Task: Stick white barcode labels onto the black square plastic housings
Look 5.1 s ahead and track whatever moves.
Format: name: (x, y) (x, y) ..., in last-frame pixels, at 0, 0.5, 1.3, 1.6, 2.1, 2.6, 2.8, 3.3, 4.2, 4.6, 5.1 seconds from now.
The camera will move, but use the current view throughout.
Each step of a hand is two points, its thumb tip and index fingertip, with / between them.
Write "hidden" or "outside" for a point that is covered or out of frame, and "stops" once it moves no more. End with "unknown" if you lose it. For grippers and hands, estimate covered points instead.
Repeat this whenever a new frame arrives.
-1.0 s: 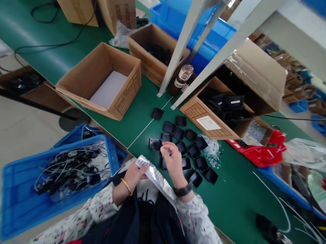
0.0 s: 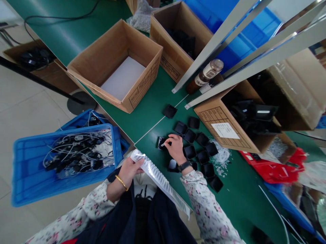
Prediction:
white barcode label strip: (160, 181) (164, 183) (168, 185) (170, 184) (170, 183) (173, 182) (173, 180) (172, 173) (172, 165) (173, 175) (177, 183)
left hand: (146, 160)/(144, 159) (151, 160)/(148, 160) (154, 159)/(151, 158) (157, 159)/(154, 158) (160, 158)/(158, 157) (157, 156)/(154, 156) (156, 156)/(153, 156) (152, 148)/(154, 150) (145, 145)/(147, 147) (151, 149)/(153, 151) (152, 157)/(154, 158)
right hand: (167, 142)/(167, 144) (162, 145)/(162, 141) (179, 139)/(179, 141) (178, 138)/(175, 134) (156, 155)/(155, 156) (185, 125)/(184, 125) (183, 127)/(182, 128) (154, 148)/(155, 145) (172, 111)/(172, 103) (157, 152)/(156, 154) (179, 152)/(178, 154)

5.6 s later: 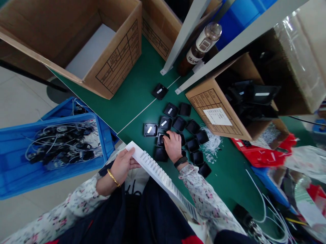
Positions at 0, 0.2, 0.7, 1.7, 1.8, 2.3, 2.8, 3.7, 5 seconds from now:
white barcode label strip: (160, 177) (162, 180) (159, 180) (160, 185) (161, 185) (166, 184) (166, 184) (162, 174) (163, 165)
left hand: (137, 150)/(138, 151) (138, 151)/(140, 152) (135, 153)/(136, 153) (140, 154)/(142, 155) (141, 154)/(143, 155) (142, 153)/(144, 153) (143, 152)/(145, 153) (156, 156)/(155, 156) (151, 148)/(151, 148)
right hand: (165, 140)/(163, 138) (159, 144)/(158, 142) (165, 146)/(164, 147) (151, 162)/(149, 164) (152, 163)/(151, 166) (183, 156)/(182, 158) (181, 158)/(185, 153) (165, 157)/(164, 158) (183, 130)/(182, 131)

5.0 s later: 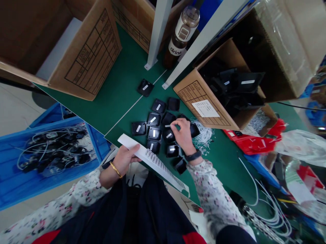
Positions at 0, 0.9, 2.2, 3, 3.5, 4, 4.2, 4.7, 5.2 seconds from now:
white barcode label strip: (153, 163) (151, 158) (150, 156) (156, 156) (156, 158) (156, 165) (154, 168) (157, 167) (159, 168)
small white barcode label: (168, 126) (170, 115) stops
left hand: (140, 147)/(141, 147) (142, 145)/(143, 146) (140, 143)/(141, 144) (140, 144)/(141, 144) (140, 146)/(141, 146) (150, 148)/(148, 148) (156, 157)/(153, 155) (154, 154)/(152, 153) (157, 155)/(154, 155)
right hand: (172, 126)/(171, 127) (148, 149)/(147, 149) (146, 150)/(147, 148) (187, 121)/(184, 123) (184, 128)/(185, 122) (158, 163)/(157, 150) (158, 162)/(157, 158) (188, 141)/(186, 142) (183, 139)/(184, 136)

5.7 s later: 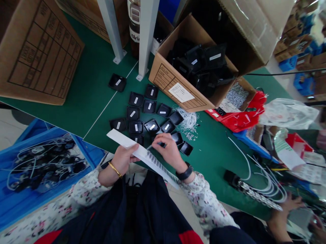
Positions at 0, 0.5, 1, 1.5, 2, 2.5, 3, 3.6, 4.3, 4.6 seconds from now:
white barcode label strip: (144, 157) (144, 156) (143, 153) (136, 146) (143, 148) (140, 152) stops
left hand: (140, 146)/(139, 146) (138, 146)/(137, 146) (142, 144)/(140, 145) (140, 143)/(137, 142) (145, 145)/(145, 143) (149, 153)/(147, 153) (142, 149)/(140, 147) (145, 149)/(144, 148) stops
right hand: (155, 142)/(155, 144) (178, 118)/(176, 118) (147, 151)/(147, 151) (178, 137)/(177, 138) (149, 154)/(153, 156) (149, 155)/(149, 151) (180, 139)/(179, 140) (165, 144)/(164, 146) (177, 150)/(176, 151) (171, 157)/(169, 157)

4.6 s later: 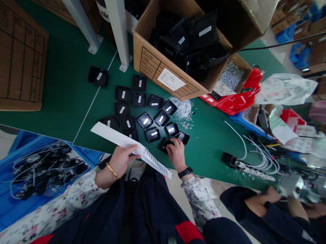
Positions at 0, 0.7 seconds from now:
right hand: (169, 148)/(167, 148) (147, 153)/(146, 149)

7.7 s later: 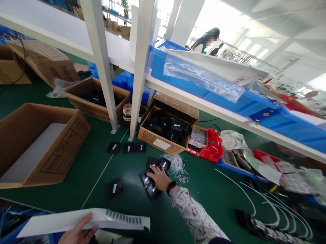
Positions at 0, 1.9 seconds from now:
white barcode label strip: (89, 220) (124, 204)
left hand: (92, 216)/(91, 212) (112, 185)/(114, 183)
right hand: (157, 182)/(147, 174) (172, 192)/(175, 186)

